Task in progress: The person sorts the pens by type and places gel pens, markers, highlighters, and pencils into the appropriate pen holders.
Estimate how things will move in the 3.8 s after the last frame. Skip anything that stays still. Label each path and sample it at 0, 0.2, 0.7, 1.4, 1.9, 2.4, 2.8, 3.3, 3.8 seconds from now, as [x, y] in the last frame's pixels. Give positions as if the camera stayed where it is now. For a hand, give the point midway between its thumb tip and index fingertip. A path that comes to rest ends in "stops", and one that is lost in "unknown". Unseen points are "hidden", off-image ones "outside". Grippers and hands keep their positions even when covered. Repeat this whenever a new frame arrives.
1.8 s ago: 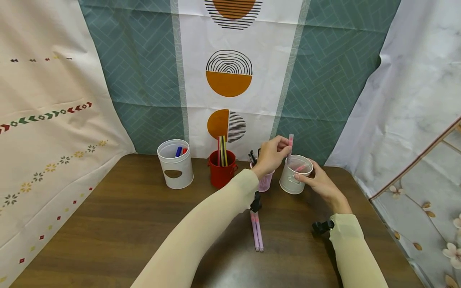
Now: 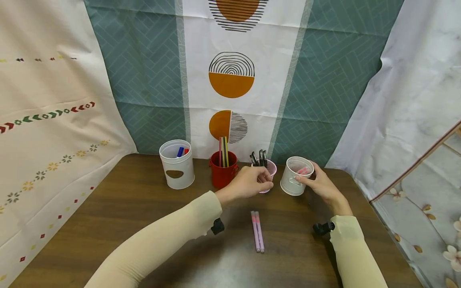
pink highlighter: [255, 231] [255, 231] [255, 231] [254, 232] [244, 222] [246, 212] [251, 203] [265, 182] [275, 159]
left hand: [269, 185] [264, 201] [252, 223] [249, 226] [243, 219] [245, 212] [252, 200] [265, 180] [274, 157]

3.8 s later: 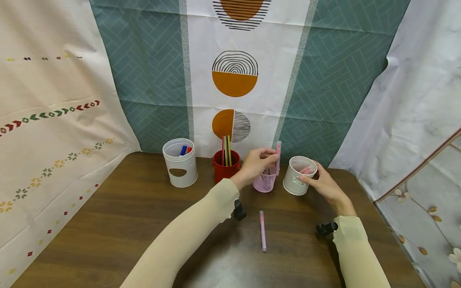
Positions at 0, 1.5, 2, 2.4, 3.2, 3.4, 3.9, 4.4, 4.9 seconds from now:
pink highlighter: [263, 231] [263, 231] [263, 231] [263, 231] [263, 231] [263, 231] [263, 230] [256, 222] [257, 212]
left hand: [277, 156] [294, 152] [286, 159] [276, 175] [259, 217] [259, 221] [260, 224] [258, 219] [259, 210]

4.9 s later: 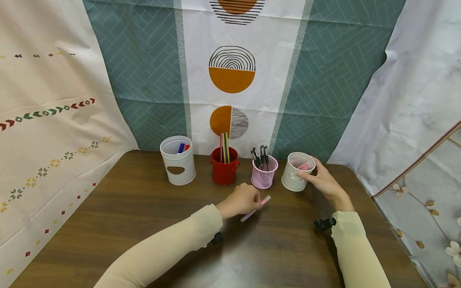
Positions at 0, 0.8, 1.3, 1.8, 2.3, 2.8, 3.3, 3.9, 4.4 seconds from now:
pink highlighter: [256, 209] [263, 188] [270, 171] [279, 157] [289, 148] [298, 145] [296, 150] hidden hidden
left hand: [258, 207] [264, 185] [269, 169] [279, 155] [288, 146] [297, 143] [296, 148] [285, 150] [268, 158]

